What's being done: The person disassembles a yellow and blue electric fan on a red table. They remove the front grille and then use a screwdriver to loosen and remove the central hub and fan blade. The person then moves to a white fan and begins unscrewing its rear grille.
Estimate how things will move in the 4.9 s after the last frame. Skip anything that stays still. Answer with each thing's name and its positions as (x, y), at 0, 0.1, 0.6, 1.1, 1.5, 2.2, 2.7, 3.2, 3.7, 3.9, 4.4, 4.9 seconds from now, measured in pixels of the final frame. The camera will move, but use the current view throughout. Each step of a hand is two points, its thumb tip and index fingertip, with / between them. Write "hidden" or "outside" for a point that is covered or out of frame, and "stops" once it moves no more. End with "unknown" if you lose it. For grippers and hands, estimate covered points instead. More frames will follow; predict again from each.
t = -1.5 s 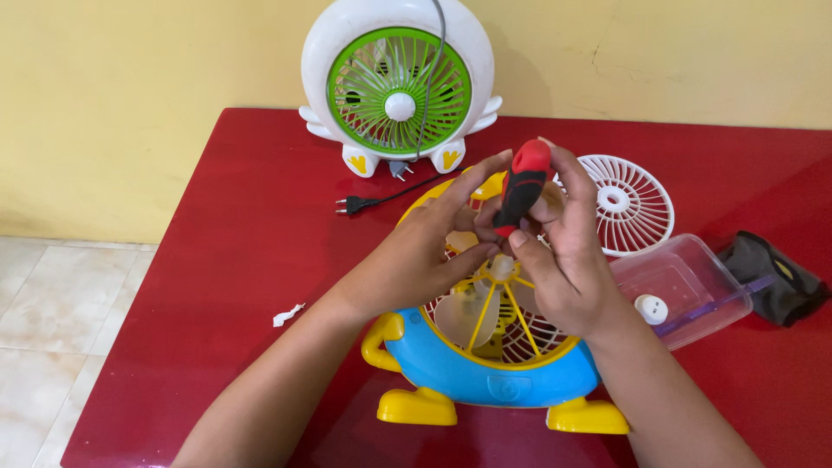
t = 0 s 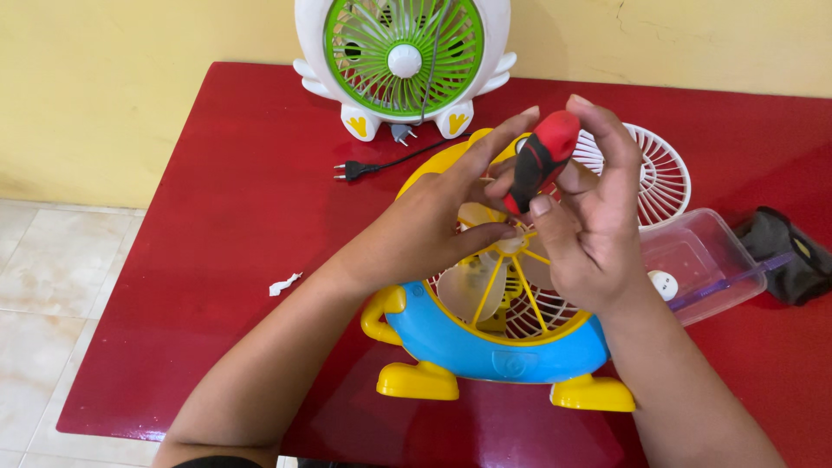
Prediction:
red and black screwdriver: (538, 165) (538, 162) (534, 180) (544, 155) (536, 163) (539, 156) (558, 153) (629, 152) (542, 187) (537, 209) (517, 228) (526, 220)
small white plastic hub piece: (511, 242) (511, 242) (511, 242) (511, 242) (511, 242) (511, 242) (511, 242) (511, 242) (504, 235) (503, 233) (498, 235) (492, 237)
left hand: (515, 239)/(530, 121) (508, 236)/(528, 122) (507, 237)/(526, 107) (521, 239)/(532, 122) (512, 231)/(520, 118) (515, 238)/(525, 121) (501, 246)/(534, 119) (498, 245)/(531, 121) (493, 246)/(526, 145) (492, 249)/(530, 141) (486, 241)/(523, 127) (476, 238)/(521, 126)
right hand: (530, 195)/(578, 108) (532, 194)/(580, 108) (488, 228)/(570, 115) (525, 197)/(582, 102) (495, 216)/(563, 111) (508, 206)/(570, 108) (538, 190)/(597, 87) (572, 184)/(656, 102) (520, 223)/(533, 178) (512, 249)/(530, 200) (507, 256)/(513, 219) (507, 245)/(519, 216)

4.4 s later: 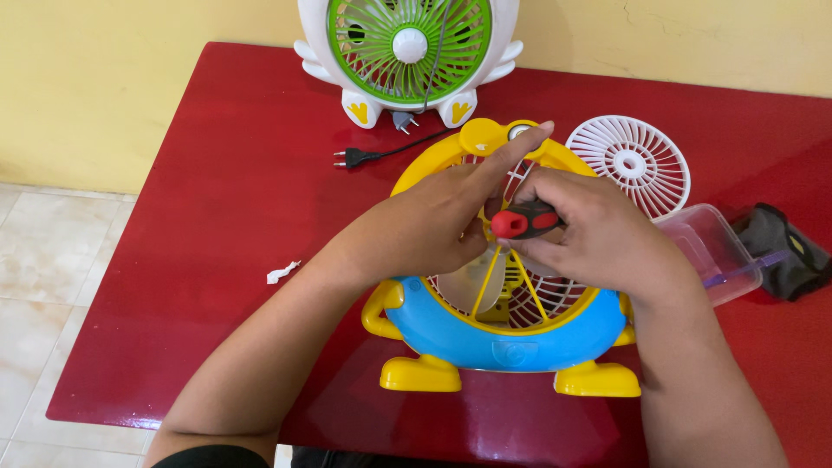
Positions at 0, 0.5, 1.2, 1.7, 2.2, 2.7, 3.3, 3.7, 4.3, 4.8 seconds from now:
red and black screwdriver: (525, 221) (535, 213) (553, 190) (550, 192) (554, 193) (558, 200) (551, 206) (549, 202) (556, 199) (578, 171)
small white plastic hub piece: (507, 228) (502, 229) (517, 212) (519, 218) (521, 214) (525, 213) hidden hidden (512, 200) (524, 193)
left hand: (494, 234)/(542, 118) (484, 230)/(539, 117) (510, 220)/(545, 141) (520, 224)/(554, 156) (518, 222)/(555, 156) (519, 221)/(547, 158) (519, 229)/(540, 137) (514, 221)/(534, 137) (515, 218)/(534, 138) (521, 214)/(537, 136)
right hand: (513, 249)/(522, 212) (514, 238)/(528, 209) (525, 210)/(545, 189) (528, 215)/(532, 182) (532, 212)/(540, 179) (531, 213)/(550, 186) (529, 221)/(544, 195) (532, 221)/(543, 191) (534, 219)/(543, 196) (540, 192)/(552, 176)

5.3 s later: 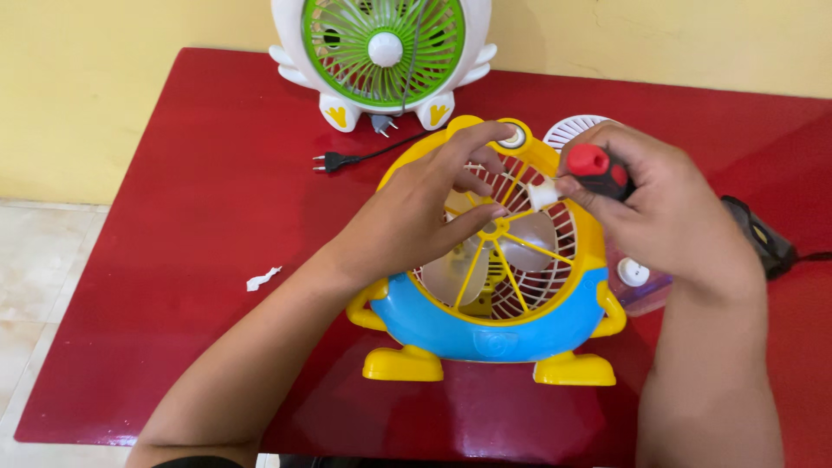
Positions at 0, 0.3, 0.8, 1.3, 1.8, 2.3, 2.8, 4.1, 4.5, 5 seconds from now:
red and black screwdriver: (599, 172) (683, 175) (639, 200) (644, 188) (624, 155) (605, 168) (640, 150) (565, 184) (544, 183) (530, 197)
yellow and blue fan with white back: (489, 254) (481, 257) (482, 255) (482, 254) (484, 256) (485, 257) (493, 251) (423, 211) (425, 217) (434, 219)
small white plastic hub piece: (542, 195) (635, 214) (690, 254) stops
left hand: (499, 217)/(509, 128) (491, 224)/(506, 144) (490, 225)/(505, 150) (472, 209)/(508, 154) (484, 233)/(511, 184) (487, 243)/(505, 202) (496, 234)/(512, 195) (420, 153)/(458, 165) (277, 141)/(360, 135) (365, 220)/(352, 167)
right hand: (560, 189)/(570, 167) (652, 204)/(667, 191) (645, 233)/(639, 211) (636, 216)/(642, 198) (599, 180)/(613, 168) (581, 188)/(592, 184) (608, 180)/(607, 181) (544, 210)/(546, 143) (532, 210)/(533, 142) (520, 215)/(523, 174)

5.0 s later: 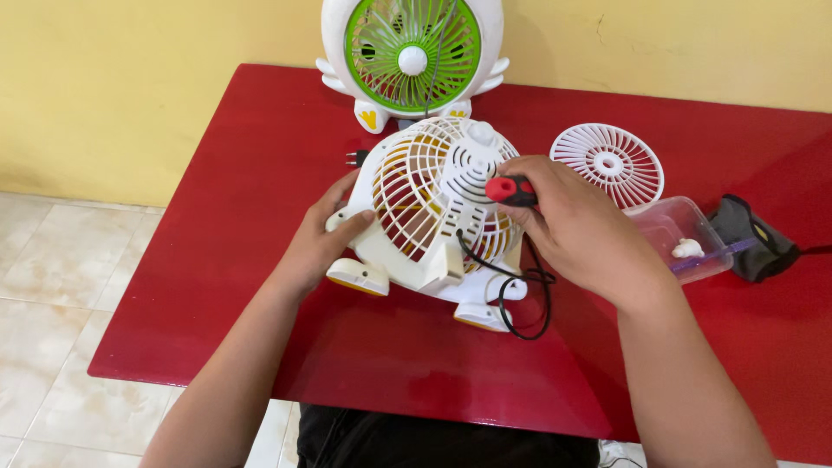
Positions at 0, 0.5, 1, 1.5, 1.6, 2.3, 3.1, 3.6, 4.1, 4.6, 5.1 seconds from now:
red and black screwdriver: (514, 191) (575, 264) (677, 239) (745, 260) (737, 265) (693, 260) (608, 227) (598, 241) (604, 249) (605, 263) (596, 333)
yellow and blue fan with white back: (435, 214) (461, 209) (462, 215) (462, 215) (462, 215) (462, 215) (462, 206) (464, 200) (473, 199) stops
black power cord: (523, 283) (523, 283) (555, 269) (606, 202) (592, 153) (439, 149) (455, 144) stops
left hand: (373, 212)/(365, 167) (394, 229)/(381, 187) (491, 299)/(510, 284) (579, 218)/(573, 203) (573, 158)/(559, 149) (401, 133)/(399, 136) (482, 267)/(497, 239) (475, 261)/(452, 193) (473, 257)/(458, 195) (458, 253)/(458, 187) (473, 253)/(462, 190)
right hand: (504, 207)/(508, 171) (540, 284)/(550, 261) (661, 242)/(660, 229) (770, 265)/(756, 247) (746, 259)/(751, 246) (667, 251)/(682, 237) (579, 235)/(646, 190) (579, 239)/(598, 230) (593, 238)/(602, 255) (593, 261)/(600, 272) (596, 358)/(576, 297)

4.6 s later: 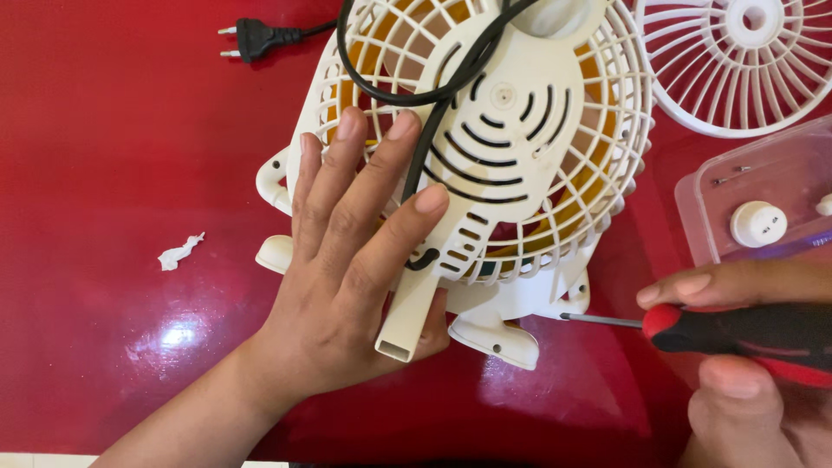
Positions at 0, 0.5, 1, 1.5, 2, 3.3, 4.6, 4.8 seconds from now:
red and black screwdriver: (734, 334) (671, 406) (626, 426) (549, 437) (549, 395) (537, 317) (594, 384) (577, 425)
yellow and blue fan with white back: (468, 149) (469, 148) (454, 160) (426, 172) (420, 190) (402, 423) (362, 440) (362, 440)
left hand: (442, 276)/(431, 189) (469, 293)/(442, 196) (467, 298)/(435, 197) (444, 271)/(401, 200) (444, 264)/(395, 171) (476, 419)/(512, 352) outside outside
right hand: (718, 350)/(707, 323) (657, 422)/(648, 350) (603, 429)/(598, 371) (527, 466)/(567, 423) (626, 444)/(573, 348) (616, 277)/(515, 294) (564, 350)/(747, 262) (605, 368)/(739, 249)

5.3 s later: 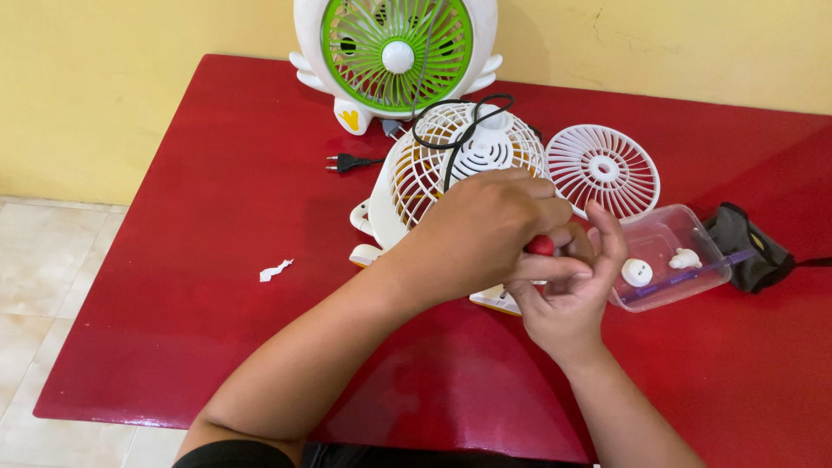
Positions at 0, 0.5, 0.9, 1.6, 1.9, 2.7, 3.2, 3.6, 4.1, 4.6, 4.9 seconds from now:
red and black screwdriver: (538, 250) (524, 284) (546, 259) (538, 292) (539, 266) (537, 273) (540, 258) (534, 287) (539, 260) (533, 269) (527, 277)
left hand: (580, 287)/(549, 242) (552, 291)/(584, 270) (592, 291)/(574, 245) (533, 304)/(575, 303) (574, 295)/(552, 263) (555, 293)/(560, 272) (582, 291)/(553, 244) (540, 297)/(573, 281) (579, 288)/(550, 249) (547, 293)/(568, 277) (554, 290)/(560, 270)
right hand: (503, 270)/(595, 204) (538, 284)/(597, 200) (505, 278)/(595, 238) (534, 286)/(583, 238) (496, 284)/(580, 235) (530, 293)/(584, 243) (540, 280)/(590, 257) (561, 266)/(563, 236) (509, 286)/(571, 245) (551, 289)/(540, 232) (553, 288)/(541, 235)

